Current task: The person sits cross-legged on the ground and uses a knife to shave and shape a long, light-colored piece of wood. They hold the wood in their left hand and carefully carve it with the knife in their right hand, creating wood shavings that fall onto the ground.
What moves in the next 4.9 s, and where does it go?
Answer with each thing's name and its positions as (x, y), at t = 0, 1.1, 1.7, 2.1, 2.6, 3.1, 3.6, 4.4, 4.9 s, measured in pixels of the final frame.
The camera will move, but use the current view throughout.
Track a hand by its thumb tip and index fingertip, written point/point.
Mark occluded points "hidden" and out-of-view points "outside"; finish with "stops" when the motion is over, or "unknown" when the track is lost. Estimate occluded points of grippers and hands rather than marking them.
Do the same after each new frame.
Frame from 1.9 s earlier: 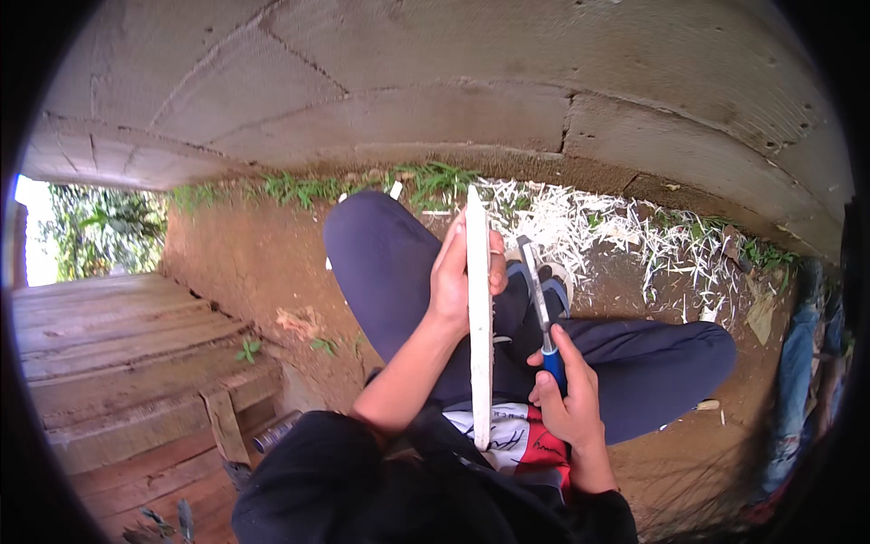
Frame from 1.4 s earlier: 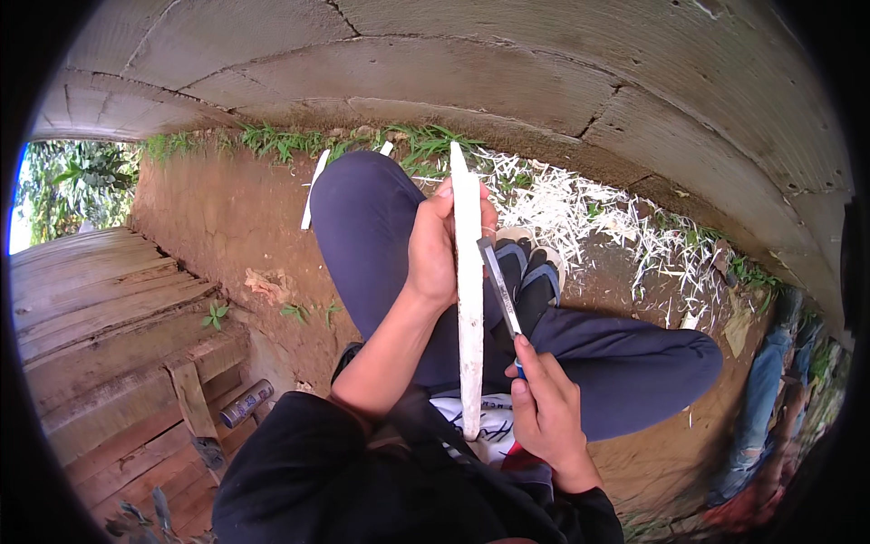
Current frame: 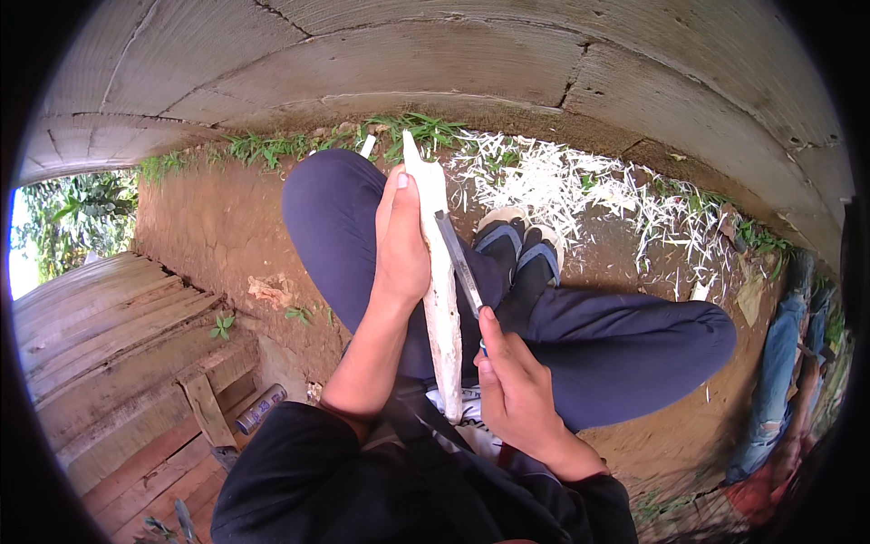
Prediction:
long pale piece of wood: (439, 272) (457, 288) (454, 285) (458, 285) (477, 288) (469, 285) (491, 309) (474, 285) (477, 289)
blue-handled carving chisel: (474, 295) (495, 307) (505, 311) (506, 306) (559, 244) (509, 302) (575, 236) (522, 305) (540, 294)
left hand: (398, 175)/(435, 175) (425, 187)/(465, 193) (422, 184)/(468, 191) (427, 182)/(468, 189) (466, 192)/(496, 206) (447, 181)/(482, 191) (484, 209)/(510, 222) (454, 182)/(489, 192) (458, 186)/(492, 196)
right hand: (488, 361)/(484, 310) (510, 365)/(508, 317) (520, 373)/(520, 326) (522, 367)/(522, 319) (555, 313)/(562, 260) (525, 364)/(522, 317) (561, 294)/(582, 247) (534, 362)/(533, 314) (548, 358)/(552, 308)

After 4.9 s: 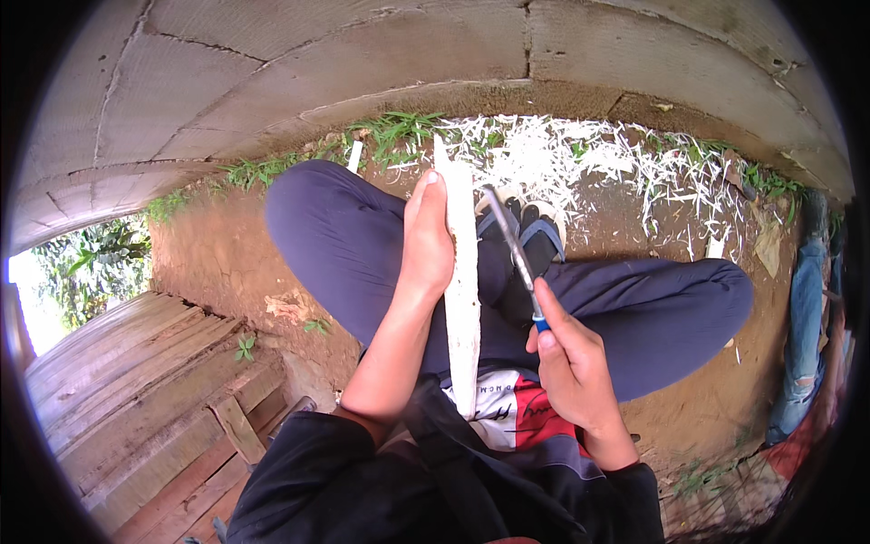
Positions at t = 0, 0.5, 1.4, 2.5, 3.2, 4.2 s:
long pale piece of wood: (462, 275) (460, 274) (444, 279) (455, 275) (466, 273) (461, 271)
blue-handled carving chisel: (525, 271) (511, 287) (597, 221) (494, 273) (641, 192) (501, 275)
left hand: (424, 174)/(464, 178) (428, 173)/(465, 180) (401, 174)/(449, 176) (416, 173)/(456, 176) (430, 178)/(477, 181) (424, 173)/(471, 181)
right hand: (543, 336)/(540, 283) (533, 341)/(527, 292) (592, 289)/(599, 240) (510, 329)/(507, 280) (632, 268)/(646, 213) (514, 334)/(512, 283)

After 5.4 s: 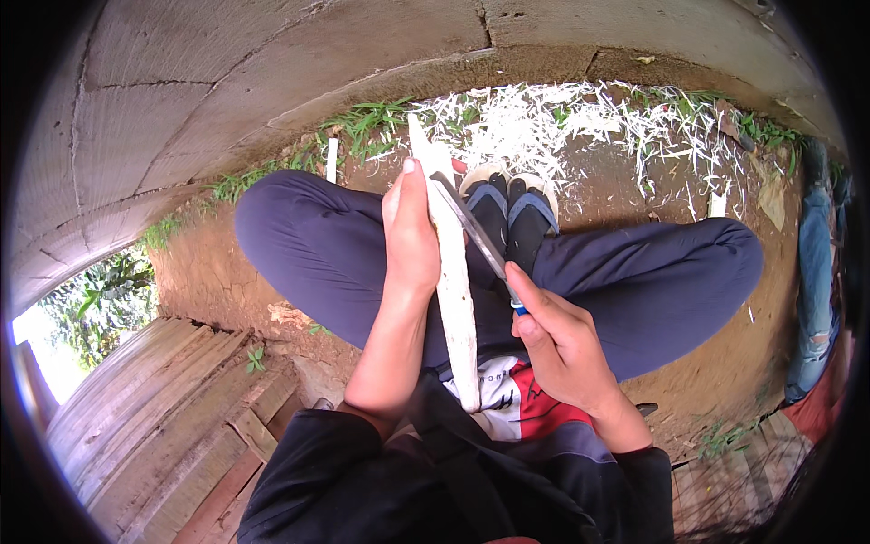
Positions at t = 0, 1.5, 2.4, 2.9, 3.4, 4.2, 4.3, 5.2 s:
long pale piece of wood: (453, 260) (457, 258) (446, 264) (459, 266) (429, 261) (428, 275) (432, 277) (435, 276)
blue-handled carving chisel: (496, 261) (536, 268) (489, 260) (658, 123) (510, 311) (485, 327) (486, 325) (505, 317)
left hand: (404, 158)/(458, 165) (413, 165)/(464, 172) (395, 165)/(453, 167) (427, 178)/(475, 183) (376, 173)/(437, 170) (375, 178)/(424, 184) (379, 176)/(427, 186) (389, 163)/(421, 169)
right hand: (520, 321)/(510, 267) (558, 336)/(551, 285) (504, 322)/(502, 267) (637, 208)/(650, 147) (534, 366)/(526, 316) (509, 386)/(502, 339) (505, 382)/(501, 335) (524, 379)/(524, 332)

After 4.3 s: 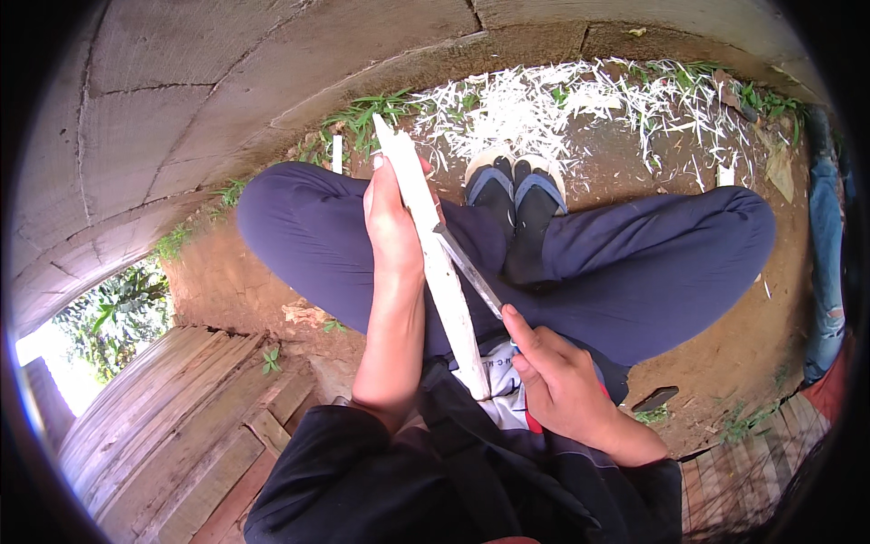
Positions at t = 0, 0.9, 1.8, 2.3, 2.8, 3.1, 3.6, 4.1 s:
long pale piece of wood: (434, 254) (437, 253) (433, 244) (431, 250) (439, 247) (442, 251) (442, 246) (453, 247)
blue-handled carving chisel: (492, 301) (511, 291) (502, 276) (481, 275) (500, 277) (477, 245) (514, 227) (510, 232)
left hand: (375, 157)/(423, 164) (383, 144)/(415, 147) (378, 147)/(430, 159) (374, 158)/(426, 165) (393, 162)/(441, 175) (395, 165)/(444, 177) (391, 162)/(445, 172) (404, 158)/(457, 182)
right hand: (516, 360)/(508, 309) (535, 355)/(531, 305) (532, 335)/(520, 284) (512, 334)/(500, 284) (529, 337)/(518, 282) (509, 303)/(496, 246) (548, 287)/(533, 234) (543, 291)/(530, 235)

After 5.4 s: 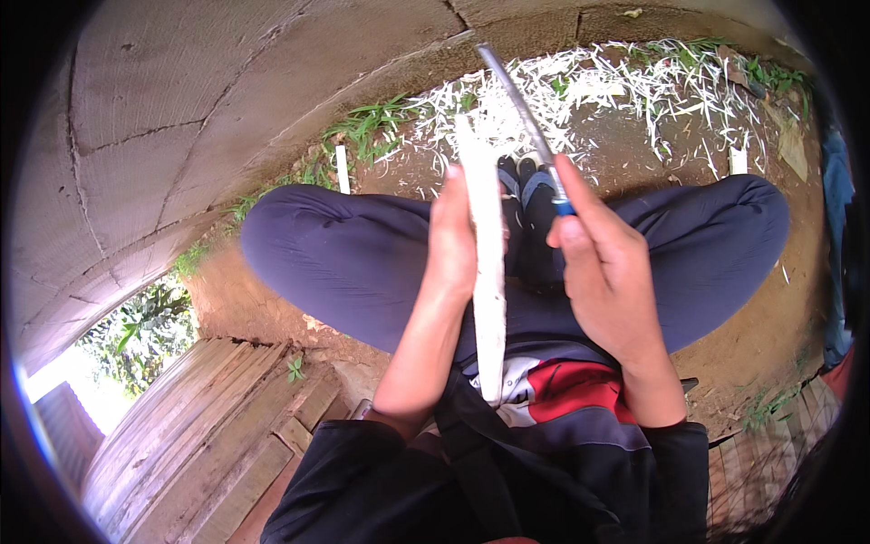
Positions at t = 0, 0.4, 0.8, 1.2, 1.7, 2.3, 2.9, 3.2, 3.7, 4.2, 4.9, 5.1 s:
long pale piece of wood: (489, 257) (461, 256) (509, 274) (457, 256) (458, 255) (510, 270) (484, 255) (436, 253) (323, 273) (401, 283) (525, 291) (504, 286)
blue-handled carving chisel: (541, 147) (532, 288) (524, 201) (527, 293) (520, 273) (532, 187) (536, 252) (551, 206) (532, 256) (583, 252) (552, 230) (529, 238)
left hand: (450, 165)/(499, 189) (409, 166)/(460, 183) (472, 184)/(511, 206) (406, 174)/(455, 186) (407, 174)/(455, 183) (462, 176)/(510, 204) (435, 171)/(487, 194) (369, 174)/(427, 181) (246, 327)/(264, 263) (403, 303)/(366, 269) (507, 421)/(518, 392) (390, 264)/(431, 227)
right hand: (563, 235)/(555, 176) (565, 345)/(551, 294) (546, 272)/(541, 212) (563, 350)/(549, 295) (552, 334)/(537, 276) (559, 258)/(553, 203) (556, 318)/(545, 261) (569, 284)/(575, 222) (543, 347)/(551, 281) (577, 330)/(590, 274) (533, 282)/(539, 247) (512, 315)/(522, 261)

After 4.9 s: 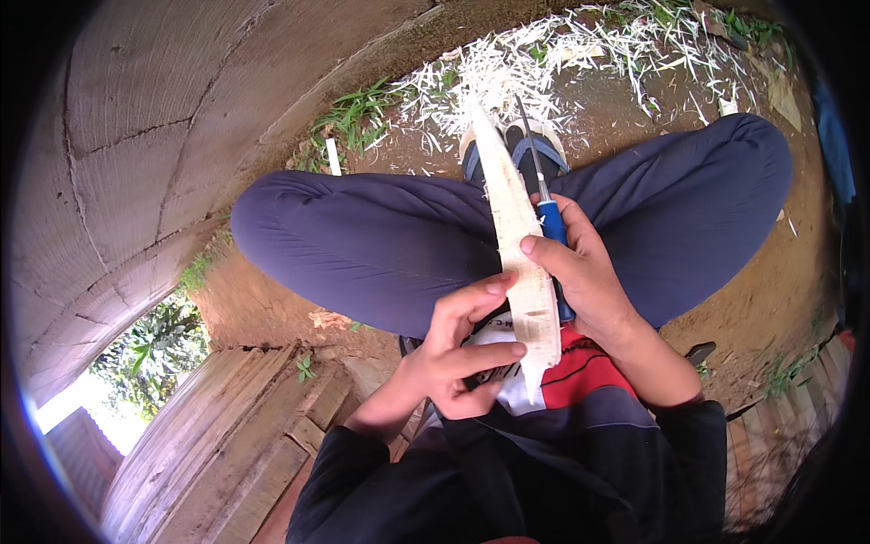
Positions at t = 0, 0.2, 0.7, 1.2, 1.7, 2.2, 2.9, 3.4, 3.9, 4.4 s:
long pale piece of wood: (518, 242) (494, 237) (382, 221) (392, 201) (396, 139) (396, 199) (436, 221) (425, 222) (426, 223) (435, 224)
blue-handled carving chisel: (540, 178) (514, 185) (527, 257) (507, 274) (513, 248) (496, 234) (489, 237) (495, 264) (498, 265) (484, 240)
left hand: (512, 387)/(520, 352) (373, 221)/(415, 187) (286, 168)/(318, 141) (297, 151)/(359, 134) (322, 103)/(349, 97) (279, 112)/(355, 121) (339, 129)/(396, 139) (326, 140)/(382, 147) (327, 139)/(385, 147) (337, 137)/(395, 145)
right hand: (525, 231)/(529, 200) (506, 266)/(511, 211) (567, 313)/(553, 273) (552, 321)/(532, 277) (553, 301)/(536, 255) (543, 298)/(518, 245) (537, 310)/(508, 252) (546, 323)/(512, 270) (548, 324)/(516, 270) (535, 310)/(504, 253)

